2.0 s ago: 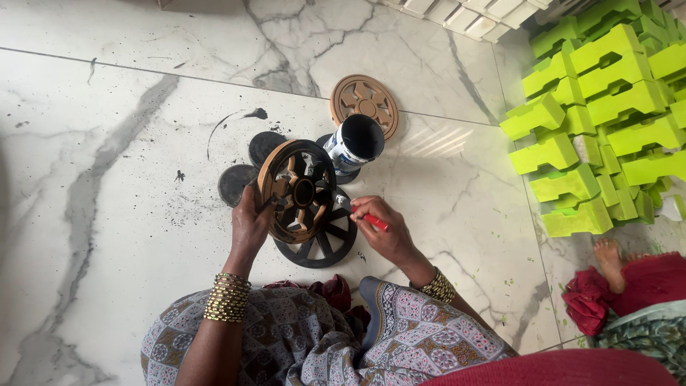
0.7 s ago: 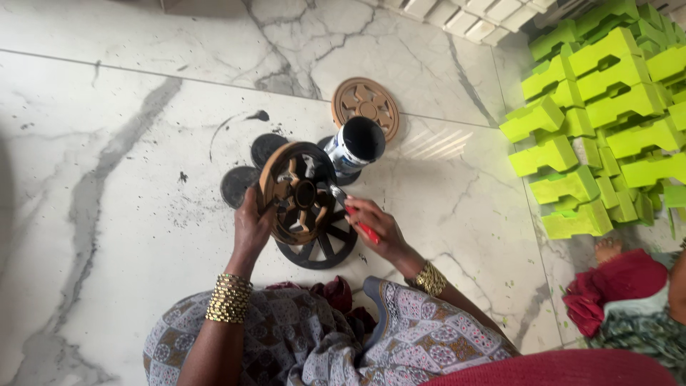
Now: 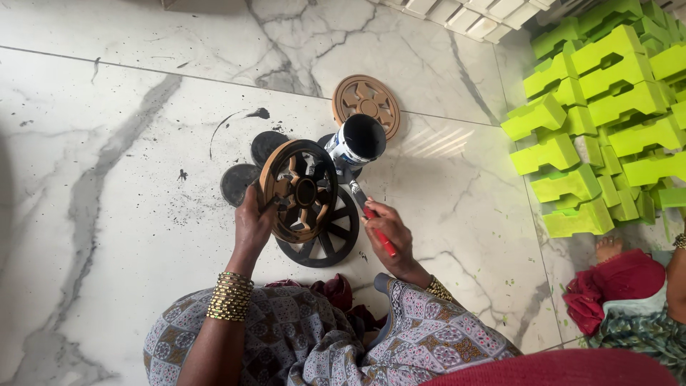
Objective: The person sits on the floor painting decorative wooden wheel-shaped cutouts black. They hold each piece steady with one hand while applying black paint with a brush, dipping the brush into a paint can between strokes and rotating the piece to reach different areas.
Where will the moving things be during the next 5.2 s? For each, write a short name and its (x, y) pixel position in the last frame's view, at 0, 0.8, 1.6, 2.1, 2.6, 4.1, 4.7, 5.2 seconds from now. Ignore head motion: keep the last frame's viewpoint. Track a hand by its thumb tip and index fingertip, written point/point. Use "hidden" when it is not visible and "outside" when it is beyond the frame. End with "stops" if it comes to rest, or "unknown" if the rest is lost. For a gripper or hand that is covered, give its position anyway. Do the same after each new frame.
red-handled paintbrush: (370, 217) (375, 201) (380, 187) (376, 191) (370, 189) (374, 195) (357, 233) (348, 235)
right hand: (362, 222)/(368, 223) (369, 207)/(374, 205) (380, 183)/(387, 182) (370, 187)/(378, 186) (365, 191)/(373, 190) (363, 192)/(373, 192) (358, 244)/(356, 241) (351, 245)/(348, 241)

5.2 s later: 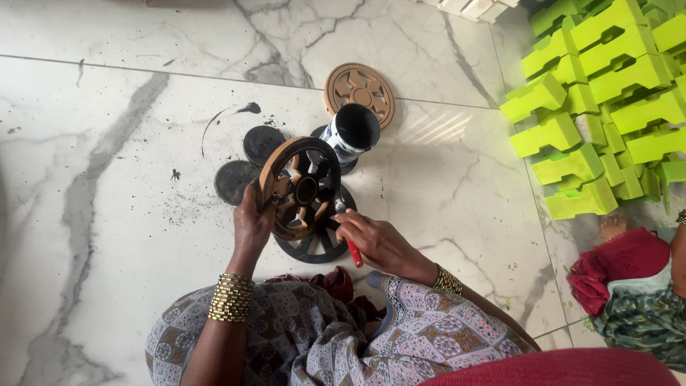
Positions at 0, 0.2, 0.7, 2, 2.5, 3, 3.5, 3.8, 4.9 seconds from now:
red-handled paintbrush: (346, 227) (348, 217) (346, 220) (366, 201) (379, 184) (380, 175) (376, 163) (381, 196) (392, 149)
right hand: (350, 237)/(347, 233) (347, 227)/(344, 222) (348, 236)/(349, 230) (362, 214)/(367, 211) (372, 187)/(380, 185) (374, 175)/(382, 172) (371, 164)/(379, 161) (379, 193)/(387, 192) (388, 154)/(396, 148)

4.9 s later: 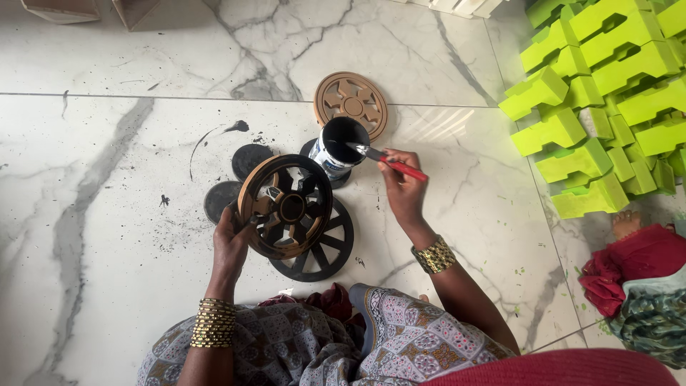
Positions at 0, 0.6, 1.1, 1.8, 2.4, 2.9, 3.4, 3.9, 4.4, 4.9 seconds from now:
red-handled paintbrush: (385, 160) (402, 150) (407, 160) (373, 165) (346, 173) (363, 173) (350, 171) (338, 171) (339, 170) (321, 191)
right hand: (381, 164)/(389, 158) (410, 148)/(419, 149) (422, 158)/(424, 162) (387, 165)/(396, 161) (347, 174)/(356, 168) (364, 176)/(375, 171) (350, 176)/(360, 169) (338, 177)/(347, 171) (340, 177)/(349, 170) (319, 197)/(329, 190)

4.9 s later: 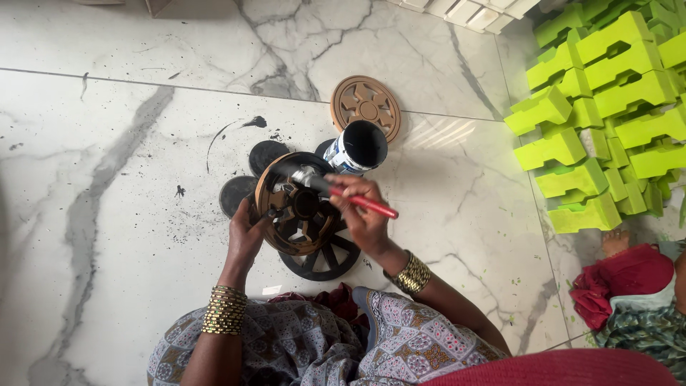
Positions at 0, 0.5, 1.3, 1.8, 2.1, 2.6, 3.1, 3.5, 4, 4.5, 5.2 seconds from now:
red-handled paintbrush: (338, 192) (411, 160) (417, 165) (412, 164) (363, 166) (353, 177) (367, 168) (322, 206) (329, 219) (353, 188) (367, 172)
right hand: (335, 198)/(346, 191) (409, 161)/(422, 157) (431, 160)/(433, 165) (425, 161)/(428, 162) (368, 166)/(378, 161) (356, 182)/(365, 175) (365, 170)/(375, 165) (323, 213)/(330, 207) (331, 226)/(341, 219) (352, 195)/(361, 187) (367, 178)/(376, 172)

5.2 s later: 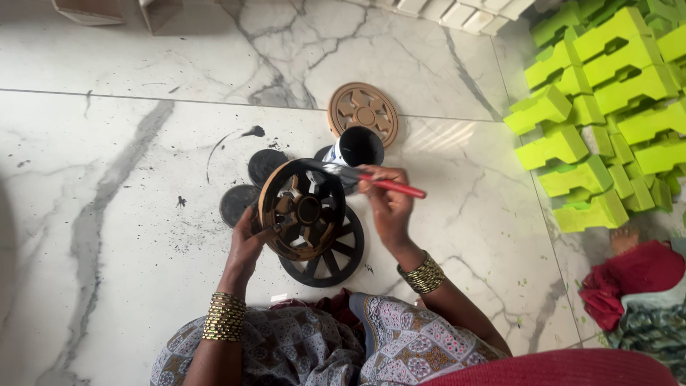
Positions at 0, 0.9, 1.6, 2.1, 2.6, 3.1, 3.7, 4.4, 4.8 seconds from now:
red-handled paintbrush: (364, 177) (380, 187) (376, 183) (377, 214) (380, 182) (376, 193) (372, 220) (374, 195) (359, 245)
right hand: (365, 182)/(374, 177) (374, 189)/(385, 184) (365, 182)/(376, 179) (372, 211)/(383, 206) (366, 180)/(376, 176) (369, 191)/(378, 187) (367, 216)/(378, 213) (368, 197)/(379, 193) (356, 247)/(364, 242)

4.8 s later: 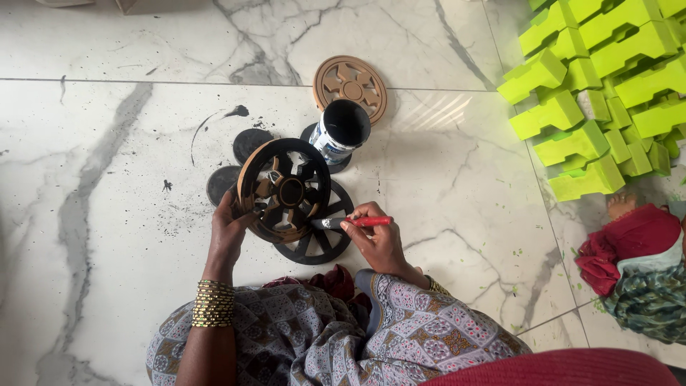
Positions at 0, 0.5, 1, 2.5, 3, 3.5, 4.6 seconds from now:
red-handled paintbrush: (350, 222) (353, 219) (365, 200) (346, 206) (352, 209) (354, 197) (354, 209)
right hand: (347, 223)/(356, 218) (349, 226)/(355, 221) (361, 204)/(368, 201) (331, 207)/(343, 208) (347, 219)/(355, 217) (348, 201)/(355, 201) (349, 211)/(359, 209)

